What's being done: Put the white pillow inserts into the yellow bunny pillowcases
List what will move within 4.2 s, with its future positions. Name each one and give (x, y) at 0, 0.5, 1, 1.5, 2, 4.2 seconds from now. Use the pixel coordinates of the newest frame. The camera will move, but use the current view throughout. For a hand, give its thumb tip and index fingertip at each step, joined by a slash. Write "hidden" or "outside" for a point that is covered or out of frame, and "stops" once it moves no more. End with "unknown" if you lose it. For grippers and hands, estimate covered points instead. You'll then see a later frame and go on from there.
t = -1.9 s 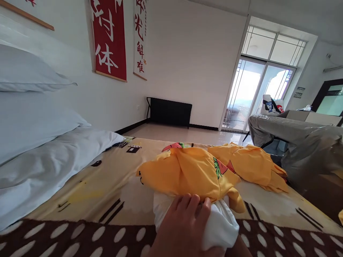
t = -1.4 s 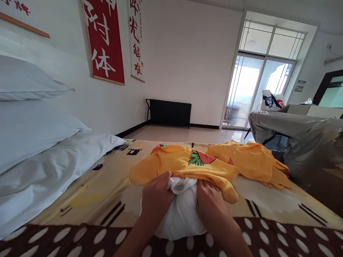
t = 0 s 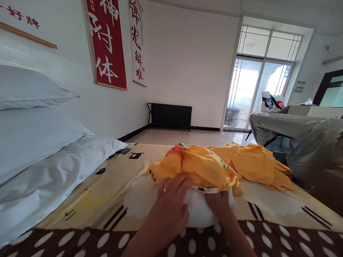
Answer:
white pillow insert: (199, 206) (189, 205) (178, 204) (218, 175) (205, 191) (178, 135)
yellow bunny pillowcase: (196, 168) (192, 171) (171, 153) (227, 135) (211, 144) (167, 185)
left hand: (184, 205)/(195, 186) (170, 187)/(175, 185) unknown

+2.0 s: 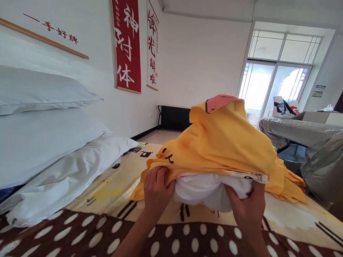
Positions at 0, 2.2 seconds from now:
white pillow insert: (209, 189) (187, 136)
yellow bunny pillowcase: (217, 146) (175, 181)
left hand: (171, 175)/(170, 171) (137, 110)/(132, 113)
right hand: (228, 182)/(244, 166) (226, 144)/(231, 145)

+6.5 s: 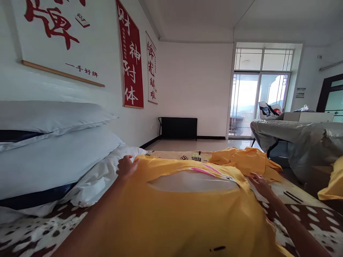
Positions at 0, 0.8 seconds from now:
yellow bunny pillowcase: (182, 211) (182, 232)
left hand: (144, 157)/(139, 157) (200, 192)/(199, 196)
right hand: (247, 176)/(246, 175) (223, 195)/(223, 198)

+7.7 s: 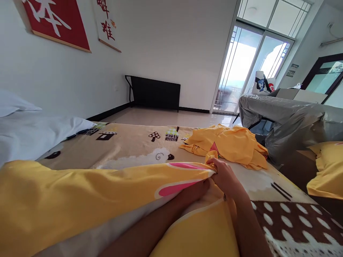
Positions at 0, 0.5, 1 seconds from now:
right hand: (216, 176)/(207, 166) (211, 175)/(205, 171) (217, 175)/(212, 173)

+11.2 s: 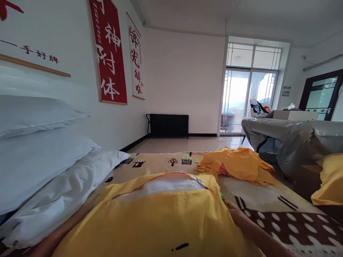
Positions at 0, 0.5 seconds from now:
white pillow insert: (169, 186) (156, 188)
yellow bunny pillowcase: (161, 218) (153, 215)
right hand: (220, 204)/(218, 211) (218, 169)/(218, 173)

